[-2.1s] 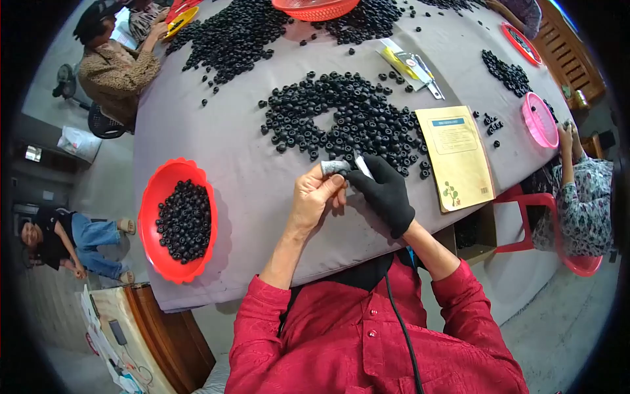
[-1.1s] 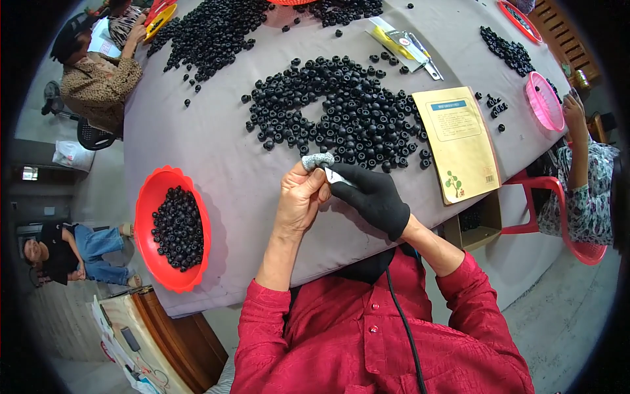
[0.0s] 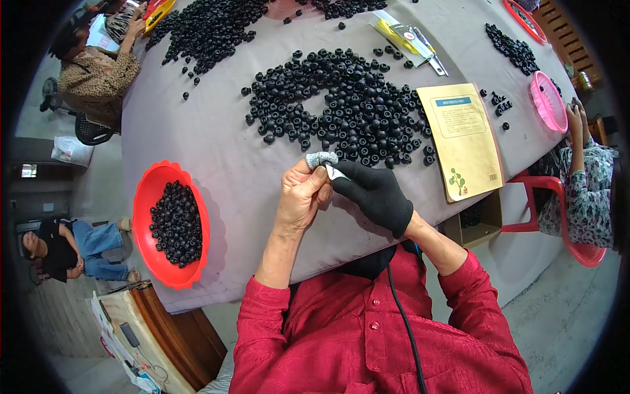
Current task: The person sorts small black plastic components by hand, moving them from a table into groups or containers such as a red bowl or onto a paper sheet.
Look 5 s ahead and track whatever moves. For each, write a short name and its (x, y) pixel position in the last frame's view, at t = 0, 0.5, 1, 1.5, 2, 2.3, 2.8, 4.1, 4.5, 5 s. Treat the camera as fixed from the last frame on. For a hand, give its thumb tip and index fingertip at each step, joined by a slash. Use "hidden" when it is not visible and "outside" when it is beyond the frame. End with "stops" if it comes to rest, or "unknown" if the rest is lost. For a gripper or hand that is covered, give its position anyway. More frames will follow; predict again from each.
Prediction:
small white-wrapped blade: (335, 172) (335, 174) (337, 173) (336, 176) (338, 172) (336, 178) (342, 166) (342, 166) (344, 164) (352, 160)
small black plastic component: hidden hidden hidden hidden hidden hidden hidden (304, 138) (316, 149) (340, 161)
left hand: (323, 166)/(330, 159) (323, 167)/(332, 160) (327, 168)/(335, 162) (321, 165)/(330, 158) (322, 166)/(331, 162) (319, 164)/(330, 158) (320, 162)/(331, 159) (311, 146)/(299, 133) (317, 151)/(318, 144) (337, 163)/(345, 158)
right hand: (340, 202)/(331, 179) (338, 185)/(331, 171) (340, 186)/(334, 170) (338, 194)/(332, 176) (340, 189)/(335, 171) (342, 204)/(331, 185) (344, 188)/(339, 166) (345, 178)/(342, 167) (347, 175)/(344, 165) (347, 178)/(345, 162)

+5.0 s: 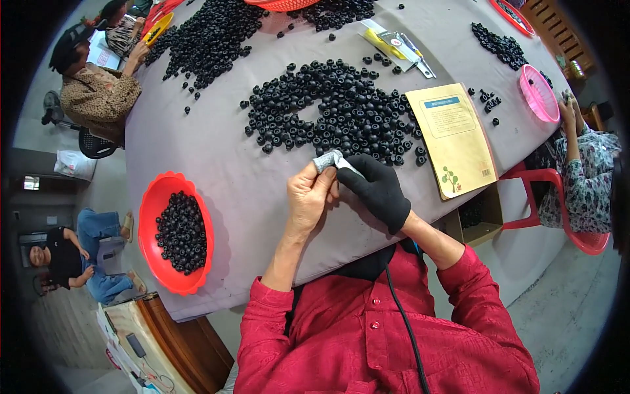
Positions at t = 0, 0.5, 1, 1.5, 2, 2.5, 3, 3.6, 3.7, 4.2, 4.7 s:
small white-wrapped blade: (345, 164) (348, 163) (336, 173) (335, 174) (333, 176) (333, 177) (335, 176) (344, 169) (342, 174) (346, 201) (360, 197)
small black plastic component: (335, 166) (335, 167) (324, 164) (323, 165) (324, 166) (323, 170) (325, 172) (322, 184) (323, 190) (331, 220) (282, 230)
left hand: (332, 169)/(339, 163) (329, 167)/(332, 160) (322, 166)/(328, 158) (321, 167)/(329, 159) (320, 169)/(328, 162) (320, 172)/(329, 166) (323, 172)/(331, 166) (322, 187)/(327, 183) (329, 190)/(334, 189) (325, 222)/(331, 218) (275, 237)/(282, 228)
right hand: (341, 182)/(339, 167) (343, 183)/(340, 165) (338, 188)/(332, 166) (339, 195)/(330, 172) (338, 193)/(329, 170) (337, 192)/(328, 172) (338, 199)/(330, 179) (333, 177)/(334, 170) (329, 185)/(333, 178) (339, 215)/(334, 203) (349, 208)/(348, 191)

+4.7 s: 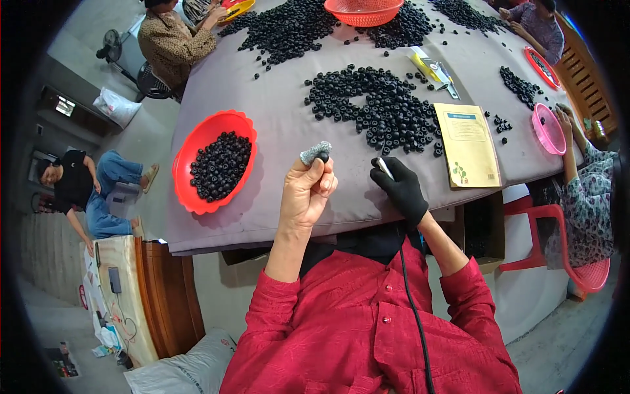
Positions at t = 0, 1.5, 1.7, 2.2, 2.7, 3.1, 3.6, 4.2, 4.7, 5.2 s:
small white-wrapped blade: (385, 168) (389, 170) (385, 164) (362, 137) (357, 138) stops
left hand: (316, 161)/(324, 155) (359, 134)/(353, 129) (350, 135)/(351, 130) (349, 134)/(353, 127) (348, 134)/(352, 128) stops
right hand: (374, 173)/(376, 164) (378, 175)/(378, 167) (377, 168)/(376, 161) (359, 149)/(357, 138) (358, 148)/(355, 134) (357, 148)/(354, 136) (356, 144)/(353, 137) (355, 161)/(351, 140) (356, 154)/(351, 139) (355, 147)/(351, 138)

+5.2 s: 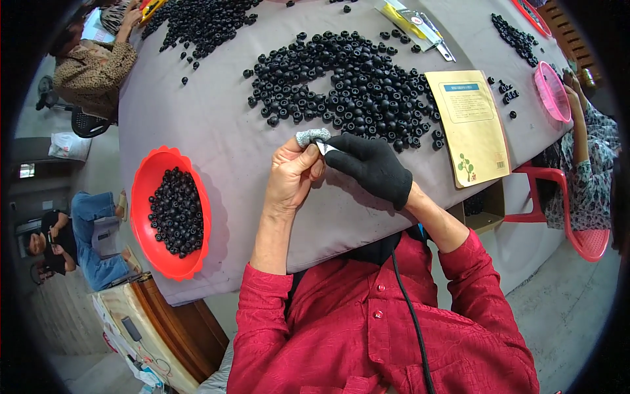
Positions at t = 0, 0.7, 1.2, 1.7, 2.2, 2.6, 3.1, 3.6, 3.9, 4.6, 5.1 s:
small white-wrapped blade: (327, 149) (327, 148) (328, 152) (326, 150) (328, 149) (344, 131) (354, 127) (361, 132) (354, 131) (373, 133) (363, 136)
small black plastic component: (317, 142) (317, 145) (317, 143) (316, 144) (317, 144) (322, 144) (322, 144) (319, 161) hidden hidden hidden
small black plastic component: hidden hidden hidden hidden hidden hidden hidden hidden hidden (344, 139) (327, 140)
left hand: (314, 143)/(322, 137) (317, 146)/(326, 139) (312, 145)/(322, 139) (311, 146)/(322, 139) (311, 145)/(322, 140) (314, 144)/(323, 142) (316, 146)/(323, 140) (318, 163)/(322, 163) (192, 200)/(192, 198) (347, 146)/(337, 137) (324, 143)/(331, 145)
right hand: (331, 166)/(323, 149) (330, 168)/(324, 152) (333, 163)/(327, 155) (331, 170)/(325, 155) (330, 159)/(328, 150) (339, 141)/(336, 139) (341, 137)/(342, 131) (344, 141)/(345, 136) (341, 140)/(341, 133) (357, 137)/(355, 132) (349, 149)/(348, 138)

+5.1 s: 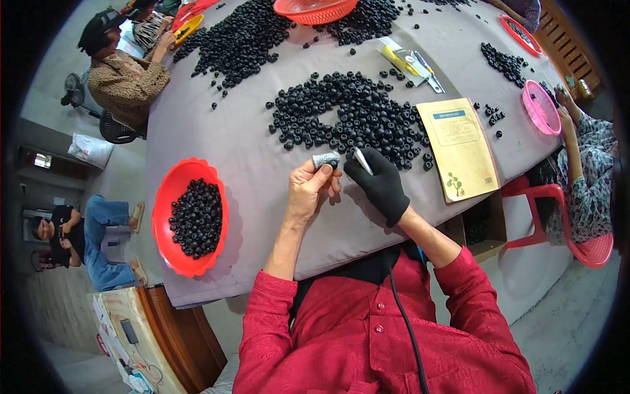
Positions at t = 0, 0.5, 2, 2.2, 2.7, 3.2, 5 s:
small white-wrapped blade: (362, 161) (358, 167) (338, 176) (338, 175) (337, 175) (336, 175) (354, 170)
small black plastic component: (333, 164) (340, 172) (329, 169) (328, 168) (328, 169) (328, 170) (306, 181)
left hand: (330, 166)/(336, 168) (335, 172)/(340, 169) (326, 169)/(332, 162) (327, 169)/(333, 162) (327, 170)/(334, 164) (328, 171)/(335, 165) (310, 183)/(311, 178)
right hand: (351, 171)/(350, 163) (345, 174)/(348, 165) (340, 194)/(335, 172) (342, 197)/(334, 175) (341, 192)/(336, 172) (341, 190)/(335, 174) (350, 180)/(353, 172)

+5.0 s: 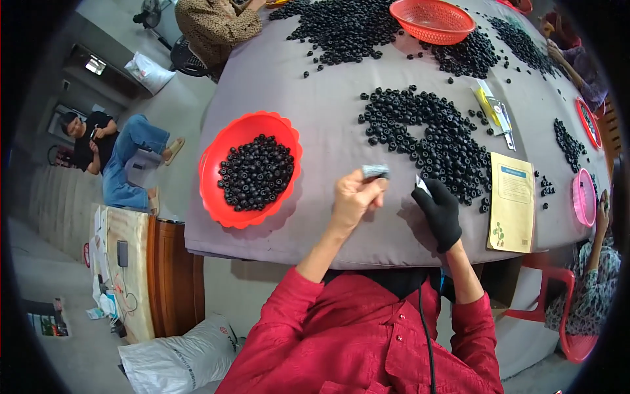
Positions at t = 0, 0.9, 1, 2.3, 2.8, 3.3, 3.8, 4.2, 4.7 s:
small white-wrapped blade: (422, 185) (415, 185) (415, 187) (430, 181) (413, 184) stops
small black plastic component: hidden (387, 148) (388, 145) (412, 178) (406, 172) stops
left hand: (383, 180)/(386, 176) (388, 155)/(379, 153) (392, 153)/(383, 148) (410, 180)/(414, 177) (404, 173)/(410, 169) stops

